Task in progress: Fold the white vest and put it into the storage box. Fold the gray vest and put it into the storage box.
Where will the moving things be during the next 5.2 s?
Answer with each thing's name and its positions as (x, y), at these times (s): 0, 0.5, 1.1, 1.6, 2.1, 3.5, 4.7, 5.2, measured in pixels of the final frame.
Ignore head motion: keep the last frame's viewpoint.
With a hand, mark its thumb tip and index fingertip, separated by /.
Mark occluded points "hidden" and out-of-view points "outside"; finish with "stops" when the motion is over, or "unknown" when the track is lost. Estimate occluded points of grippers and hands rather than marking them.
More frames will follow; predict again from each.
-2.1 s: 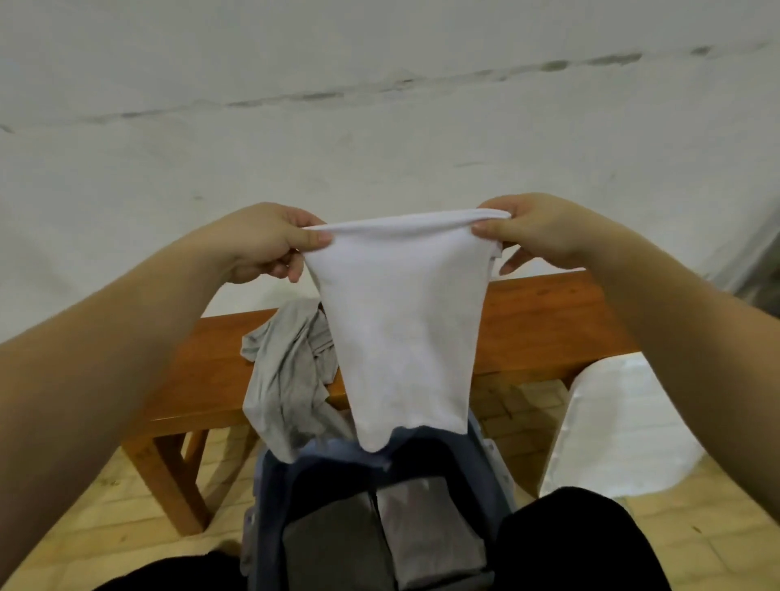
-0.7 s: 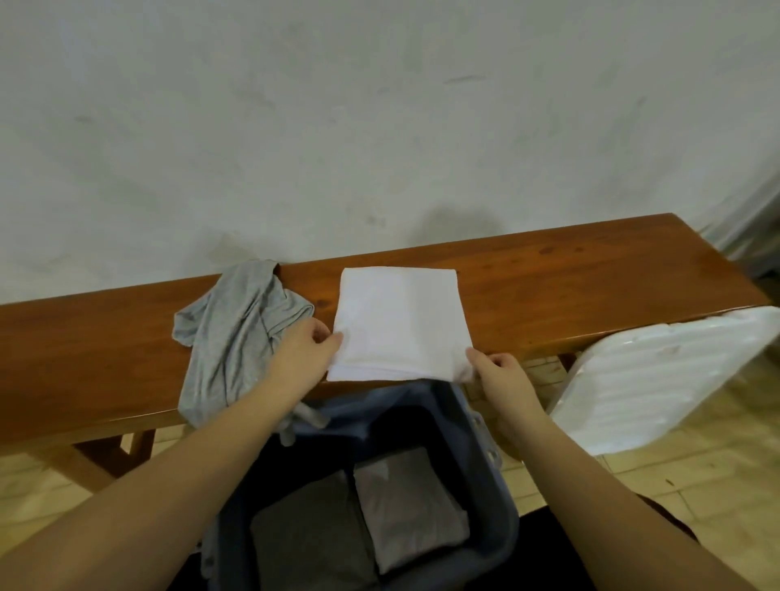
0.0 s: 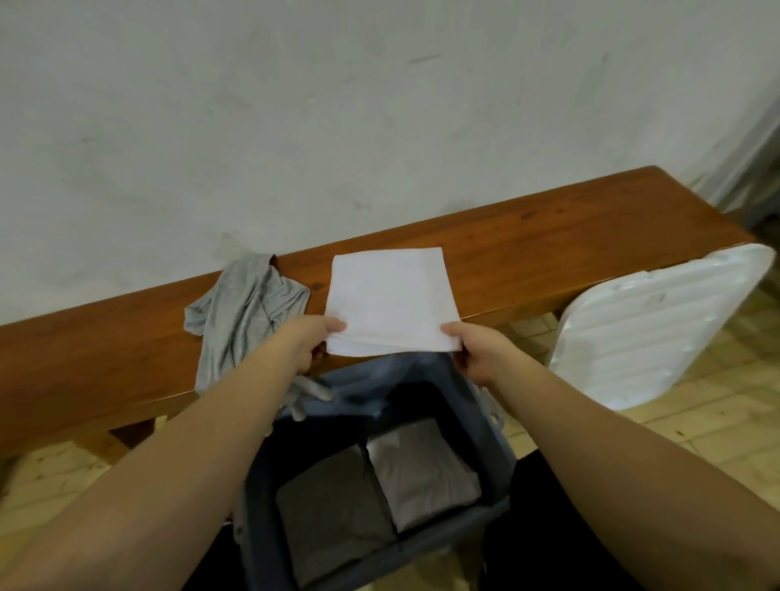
white vest: (391, 302) (364, 398) (335, 494) (321, 501) (320, 499) (301, 513) stops
gray vest: (244, 317) (244, 317) (244, 317) (244, 317) (244, 317) (240, 347) (287, 300) (242, 298)
left hand: (348, 328)/(338, 332) (322, 420)/(329, 408) (287, 505)/(292, 508) (290, 546)/(283, 555) (283, 549)/(287, 559) (183, 385)/(185, 383) (168, 208)/(198, 232) (69, 112)/(107, 157)
right hand: (436, 331)/(438, 335) (436, 404)/(434, 408) (393, 473)/(396, 476) (373, 513)/(381, 515) (380, 505)/(392, 502) (257, 302)/(257, 306) (279, 214)/(260, 198) (190, 194)/(214, 189)

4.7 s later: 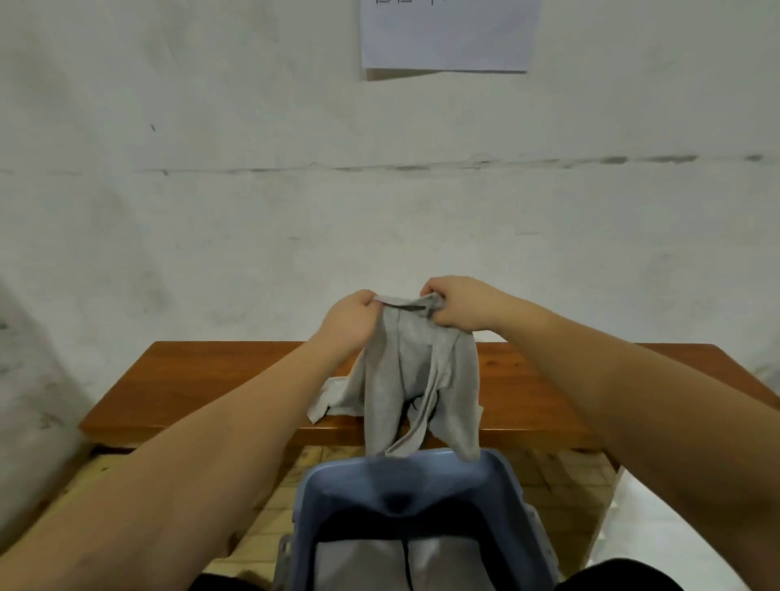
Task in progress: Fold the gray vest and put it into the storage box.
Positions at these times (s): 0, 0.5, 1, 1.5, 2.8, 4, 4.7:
gray vest: (412, 372) (406, 362) (398, 376) (422, 366) (438, 375) (448, 437) (369, 436)
left hand: (377, 296)/(383, 312) (384, 248)/(389, 269) (335, 238)/(348, 251) (319, 253)/(333, 261) (293, 152)/(289, 106) (414, 200)/(415, 194) (331, 208)/(324, 206)
right hand: (435, 313)/(423, 301) (420, 294)/(421, 293) (500, 362)/(493, 364) (535, 285)/(539, 304) (529, 191)/(534, 203) (435, 155)/(450, 196) (418, 452)/(416, 453)

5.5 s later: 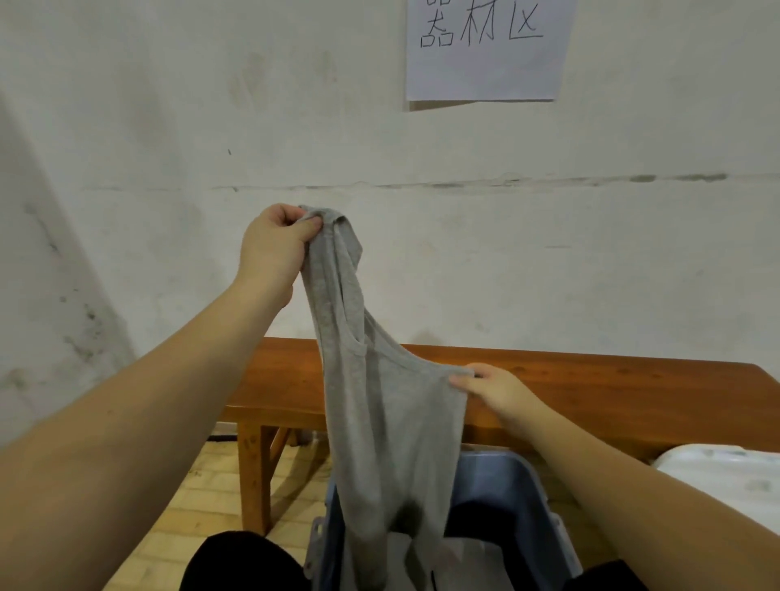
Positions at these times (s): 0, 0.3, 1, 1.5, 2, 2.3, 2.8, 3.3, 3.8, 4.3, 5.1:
gray vest: (388, 408) (423, 414) (435, 403) (457, 390) (446, 410) (434, 392) (426, 393) (436, 407) (428, 387) (427, 365) (447, 374)
left hand: (318, 219)/(311, 222) (382, 216)/(377, 220) (431, 395)/(429, 377) (435, 386)/(427, 372) (401, 371)/(405, 363) (351, 309)/(356, 323) (306, 299)/(308, 308) (293, 316)/(308, 308) (305, 308)/(299, 313) (300, 276)/(315, 282) (475, 241)/(486, 242)
right hand: (446, 377)/(443, 382) (420, 345)/(411, 334) (466, 290)/(453, 289) (491, 280)/(476, 279) (507, 290)/(487, 291) (530, 302)/(519, 304) (586, 305)/(579, 310) (583, 334)/(566, 318) (590, 322)/(583, 330) (584, 290)/(563, 287) (461, 259)/(462, 249)

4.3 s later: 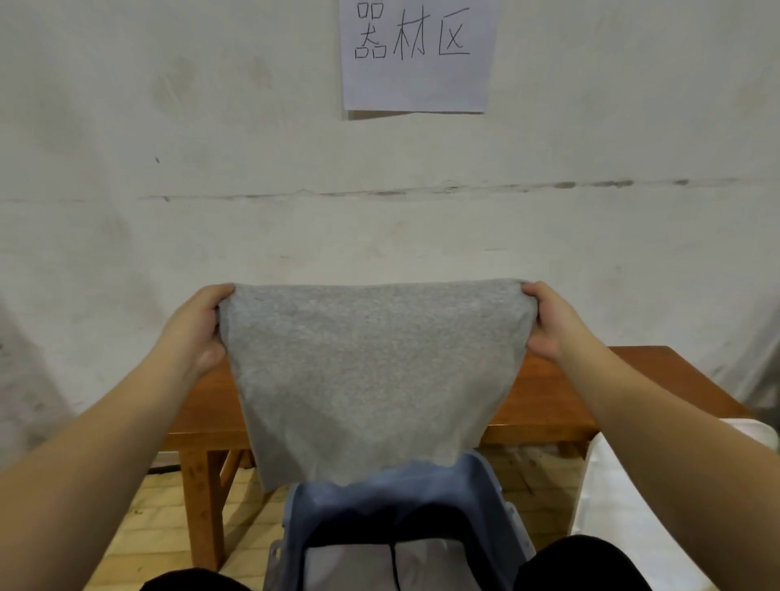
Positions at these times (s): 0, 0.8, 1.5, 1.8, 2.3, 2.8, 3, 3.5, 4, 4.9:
gray vest: (375, 372) (389, 379) (408, 401) (409, 378) (412, 376) (407, 380) (404, 364) (409, 361) (410, 375) (413, 398)
left hand: (239, 289)/(254, 294) (406, 248)/(420, 248) (377, 258)/(375, 266) (434, 383)/(381, 300) (342, 325)/(345, 327) (348, 314)/(354, 310) (354, 302)/(357, 297) (373, 293)/(377, 294) (377, 334)/(383, 336) (386, 403)/(362, 404)
right hand: (517, 289)/(499, 288) (397, 266)/(396, 256) (400, 274)/(399, 269) (403, 265)/(411, 263) (452, 296)/(458, 292) (464, 321)/(475, 331) (462, 310)/(463, 316) (446, 297)/(447, 299) (450, 341)/(449, 342) (459, 408)/(455, 424)

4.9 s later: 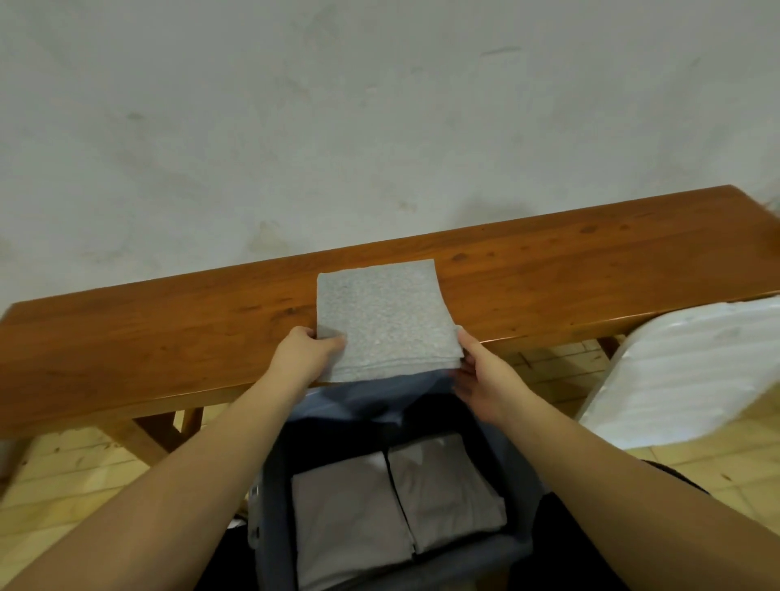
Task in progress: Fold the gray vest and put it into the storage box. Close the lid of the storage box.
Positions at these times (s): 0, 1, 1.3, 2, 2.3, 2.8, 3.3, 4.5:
gray vest: (385, 320) (441, 425) (470, 507) (441, 476) (437, 478) (458, 510) stops
white plastic storage box lid: (689, 372) (689, 372) (689, 372) (689, 372) (689, 372) (689, 372) (697, 379) (681, 342)
left hand: (346, 333)/(316, 332) (401, 446)/(403, 438) (419, 496)/(424, 505) (429, 520)/(420, 522) (412, 527)/(400, 532) (486, 447)/(482, 450) (642, 376)/(611, 345) (581, 391)/(566, 340)
right hand: (451, 329)/(447, 342) (511, 452)/(500, 451) (520, 494)/(524, 495) (501, 487)/(505, 484) (499, 496)/(499, 503) (516, 421)/(523, 433) (702, 343)/(708, 302) (777, 249)/outside

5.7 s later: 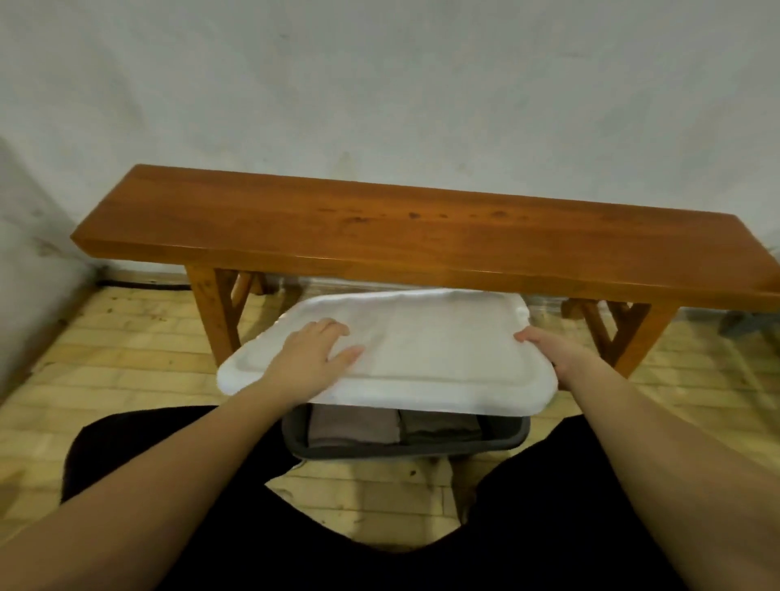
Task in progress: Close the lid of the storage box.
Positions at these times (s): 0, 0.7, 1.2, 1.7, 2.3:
white plastic storage box lid: (396, 351) (402, 390) (404, 399) stops
left hand: (366, 348)/(356, 329) (289, 359)/(281, 373) (298, 366)/(289, 369) (308, 366)/(282, 384) (306, 360)/(289, 366)
right hand: (508, 340)/(507, 345) (496, 334)/(502, 346) (499, 355)/(509, 359) (494, 356)/(520, 361) (495, 351)/(508, 363)

